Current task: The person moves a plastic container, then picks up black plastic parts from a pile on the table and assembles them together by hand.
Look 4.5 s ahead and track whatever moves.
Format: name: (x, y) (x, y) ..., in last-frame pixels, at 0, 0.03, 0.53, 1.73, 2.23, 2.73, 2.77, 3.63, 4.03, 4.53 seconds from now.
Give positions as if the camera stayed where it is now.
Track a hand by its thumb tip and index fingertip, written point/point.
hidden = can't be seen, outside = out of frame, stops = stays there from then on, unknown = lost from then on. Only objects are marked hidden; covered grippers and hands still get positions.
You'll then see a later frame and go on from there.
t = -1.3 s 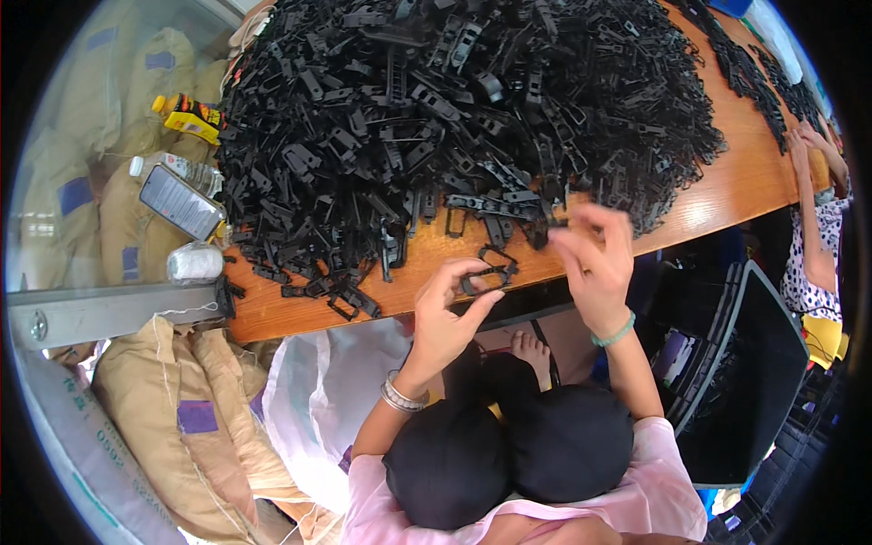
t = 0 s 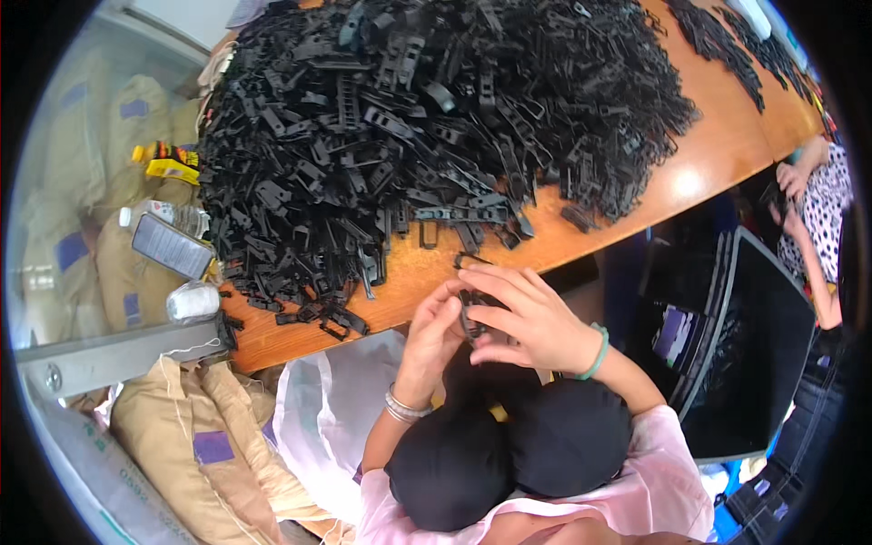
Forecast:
black rectangular plastic frame: (471, 316) (470, 315) (496, 317) (483, 301) (486, 301) (490, 282) (489, 282) (503, 288) (504, 294) (491, 311)
small black plastic insert: (476, 307) (473, 305) (499, 315) (485, 300) (487, 299) (491, 280) (491, 281) (507, 285) (508, 291) (495, 309)
long slotted black plastic piece: (436, 214) (436, 214) (436, 214) (436, 214) (422, 208) (446, 235) (447, 237) (488, 286) (496, 291) (483, 312)
left hand: (446, 295)/(467, 280) (447, 295)/(465, 279) (440, 244)/(429, 237) (325, 243)/(319, 249) (435, 239)/(429, 214) (447, 248)/(443, 232) (458, 248)/(456, 229) (477, 298)/(477, 278) (492, 307)/(491, 287) (488, 314)/(488, 307)
right hand: (482, 349)/(473, 316) (482, 345)/(474, 315) (515, 314)/(513, 307) (499, 307)/(500, 302) (504, 301)/(499, 299) (504, 287)/(502, 283) (505, 286)/(503, 282) (526, 279)/(514, 286) (526, 287)/(517, 288) (511, 310)/(508, 293)

